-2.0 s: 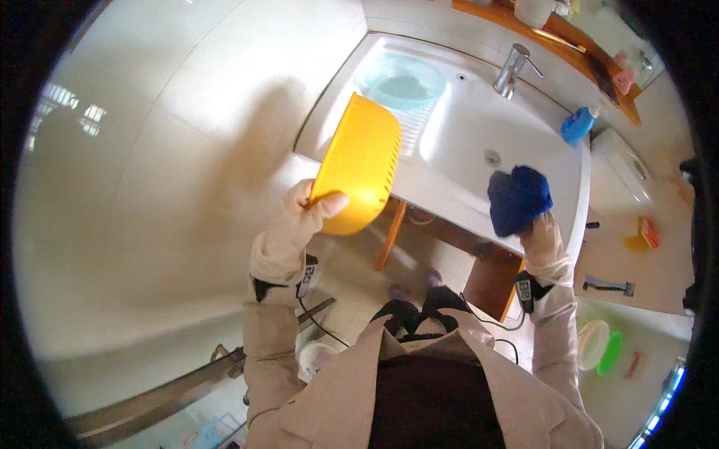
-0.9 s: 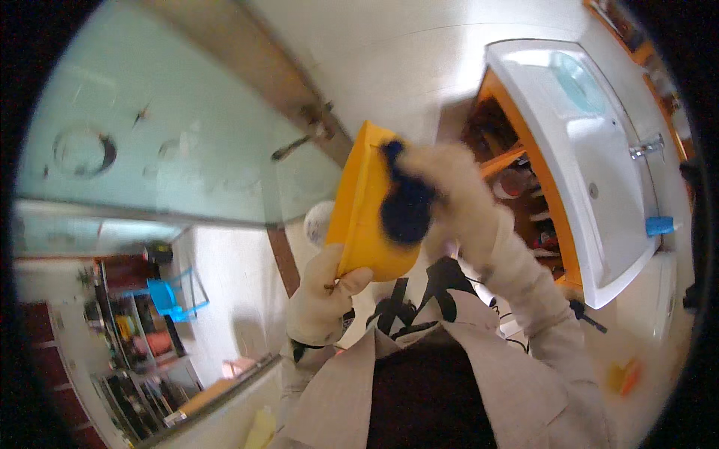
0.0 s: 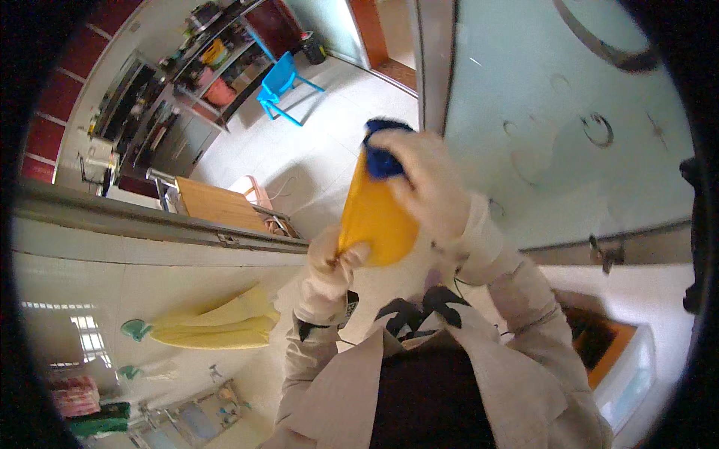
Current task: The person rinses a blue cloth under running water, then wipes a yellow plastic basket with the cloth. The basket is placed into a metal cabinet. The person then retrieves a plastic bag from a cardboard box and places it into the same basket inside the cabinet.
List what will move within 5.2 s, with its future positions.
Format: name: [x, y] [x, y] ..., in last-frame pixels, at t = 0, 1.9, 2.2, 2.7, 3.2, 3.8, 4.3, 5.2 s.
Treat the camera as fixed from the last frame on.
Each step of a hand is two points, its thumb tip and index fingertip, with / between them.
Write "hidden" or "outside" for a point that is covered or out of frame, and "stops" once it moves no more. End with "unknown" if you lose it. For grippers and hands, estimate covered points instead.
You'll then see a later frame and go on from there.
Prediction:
yellow plastic basket: [377, 213] [199, 117] [196, 107] [185, 108] [180, 111] [158, 127] [157, 128] [159, 110]
blue cloth: [384, 149] [245, 80] [193, 69] [186, 93] [205, 84] [157, 111] [155, 87] [149, 104]
left hand: [352, 245]/[358, 238] [183, 144]/[184, 137] [179, 132]/[180, 125] [174, 122]/[178, 115] [168, 129]/[171, 126] [155, 139]/[153, 136] [147, 153]/[148, 146] [153, 116]/[160, 118]
right hand: [399, 177]/[377, 142] [242, 77]/[236, 77] [191, 67]/[191, 65] [192, 91]/[180, 96] [205, 83]/[198, 85] [163, 113]/[156, 114] [154, 86]/[154, 84] [153, 103]/[146, 105]

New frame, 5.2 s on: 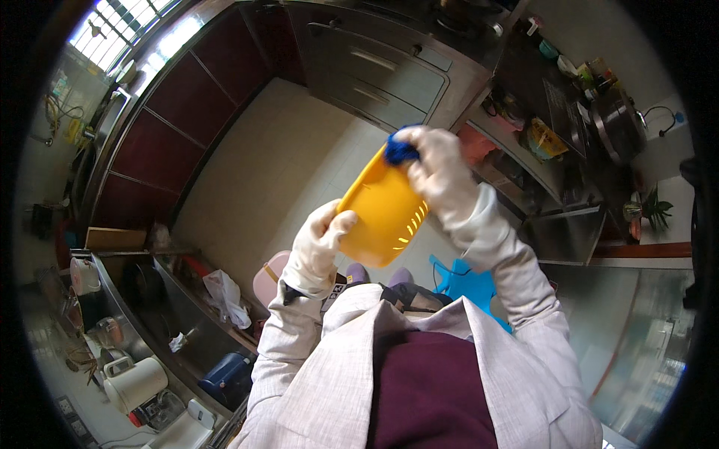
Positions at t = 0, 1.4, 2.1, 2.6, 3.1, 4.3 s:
yellow plastic basket: [382, 208] [344, 214] [302, 175] [311, 154] [350, 176] [327, 186]
blue cloth: [401, 149] [384, 84] [462, 105] [358, 232] [413, 138] [424, 214]
left hand: [348, 215]/[357, 211] [258, 219]/[278, 205] [263, 202]/[283, 186] [283, 200]/[274, 189] [299, 189]/[303, 178] [277, 216]/[274, 216]
right hand: [407, 163]/[395, 139] [417, 109]/[386, 79] [470, 115]/[465, 84] [367, 228]/[355, 214] [415, 140]/[423, 109] [432, 207]/[428, 191]

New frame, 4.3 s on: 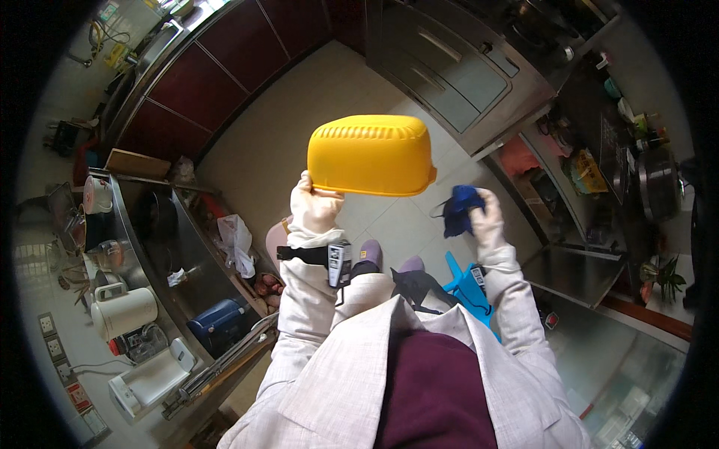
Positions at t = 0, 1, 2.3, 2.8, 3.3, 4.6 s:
yellow plastic basket: [371, 155] [389, 163] [380, 174] [384, 152] [428, 174] [429, 222]
blue cloth: [460, 210] [469, 151] [453, 154] [464, 211] [507, 216] [421, 161]
left hand: [312, 172]/[309, 172] [321, 182]/[328, 182] [303, 181]/[320, 175] [334, 192]/[345, 181] [409, 265]/[415, 255] [406, 204]/[405, 175]
right hand: [468, 205]/[469, 188] [474, 152]/[477, 143] [449, 165]/[446, 145] [464, 201]/[462, 188] [506, 176]/[486, 175] [432, 170]/[431, 145]

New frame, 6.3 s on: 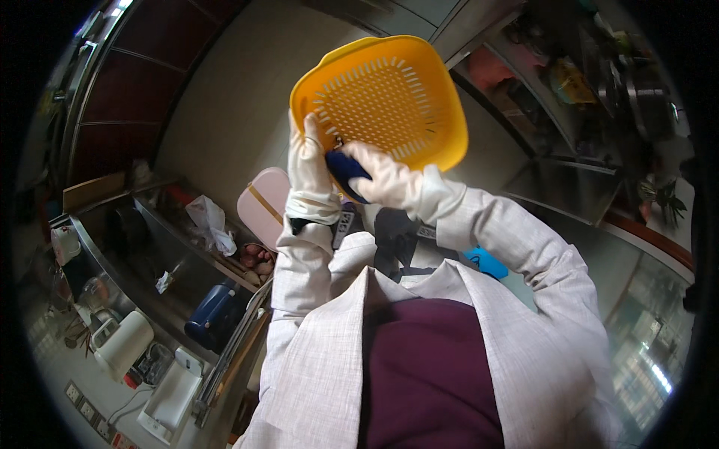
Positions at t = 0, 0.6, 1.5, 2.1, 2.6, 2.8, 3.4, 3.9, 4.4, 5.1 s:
yellow plastic basket: [379, 107] [413, 160] [401, 145] [403, 136] [420, 123] [416, 108] [435, 131] [502, 156] [524, 120] [562, 91]
blue cloth: [347, 174] [391, 95] [408, 105] [432, 81] [382, 167] [369, 180] [447, 90] [533, 106] [612, 139] [516, 50]
left hand: [308, 117]/[323, 104] [351, 134]/[352, 121] [346, 139]/[338, 111] [348, 115]/[340, 90] [359, 113]/[355, 79] [348, 114]/[340, 76] [389, 100]/[385, 76] [473, 104]/[482, 82] [489, 69]/[493, 58] [520, 40]/[523, 19]
right hand: [349, 174]/[338, 147] [414, 92]/[408, 65] [415, 114]/[422, 102] [434, 118]/[434, 114] [385, 182]/[378, 165] [380, 182]/[367, 158] [459, 126]/[455, 107] [532, 124]/[541, 102] [627, 159]/[637, 136] [522, 50]/[541, 50]

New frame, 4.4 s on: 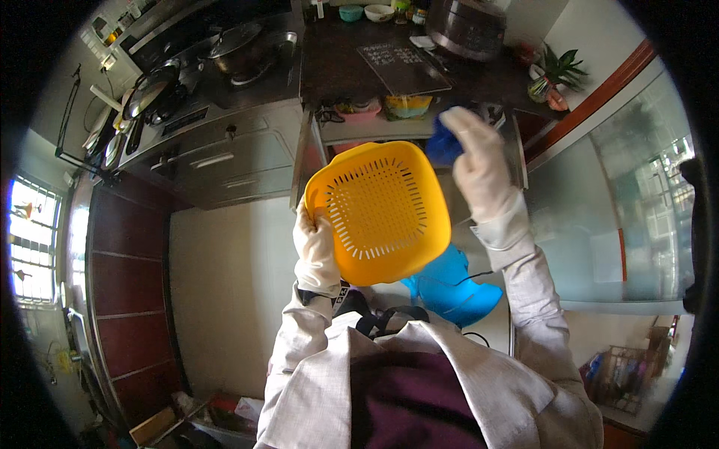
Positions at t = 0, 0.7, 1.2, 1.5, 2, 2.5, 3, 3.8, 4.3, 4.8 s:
yellow plastic basket: [376, 212] [372, 164] [336, 158] [354, 140] [365, 141] [365, 173] [373, 198] [348, 189] [349, 186] [344, 188]
blue cloth: [443, 144] [332, 154] [364, 166] [382, 173] [503, 98] [505, 83] stops
cardboard box with plastic bags: [403, 157] [403, 157] [403, 157] [403, 157] [403, 157] [403, 157] [403, 157] [400, 161] [411, 178] [413, 207]
left hand: [319, 209]/[315, 194] [311, 166]/[297, 146] [290, 152]/[278, 135] [306, 130]/[295, 115] [325, 141]/[317, 135] [324, 174]/[317, 170] [343, 201]/[340, 198] [338, 206]/[333, 207] stops
right hand: [466, 144]/[450, 117] [330, 158]/[343, 135] [376, 194]/[370, 192] [395, 195]/[385, 197] [508, 88]/[513, 86] [464, 131]/[458, 132] [419, 175]/[423, 183] [408, 186]/[413, 180] [431, 213]/[432, 210] [441, 229]/[444, 228]

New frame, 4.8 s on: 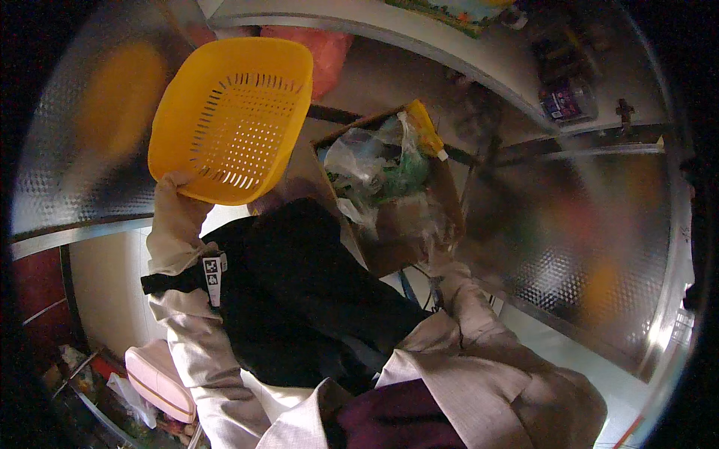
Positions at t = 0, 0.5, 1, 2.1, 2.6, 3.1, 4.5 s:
yellow plastic basket: [233, 121] [241, 126] [309, 132] [426, 214] [575, 244] hidden hidden
cardboard box with plastic bags: [390, 189] [384, 206] [482, 228] stops
left hand: [188, 167]/[198, 149] [187, 169]/[199, 155] [248, 148]/[254, 137] [387, 241]/[389, 205] [441, 383]/[453, 268] outside/[300, 292] [374, 259]/[372, 216]
right hand: [420, 247]/[426, 244] [420, 248]/[427, 246] [437, 158]/[426, 162] [681, 262]/[670, 213] [662, 206]/[650, 119] unknown

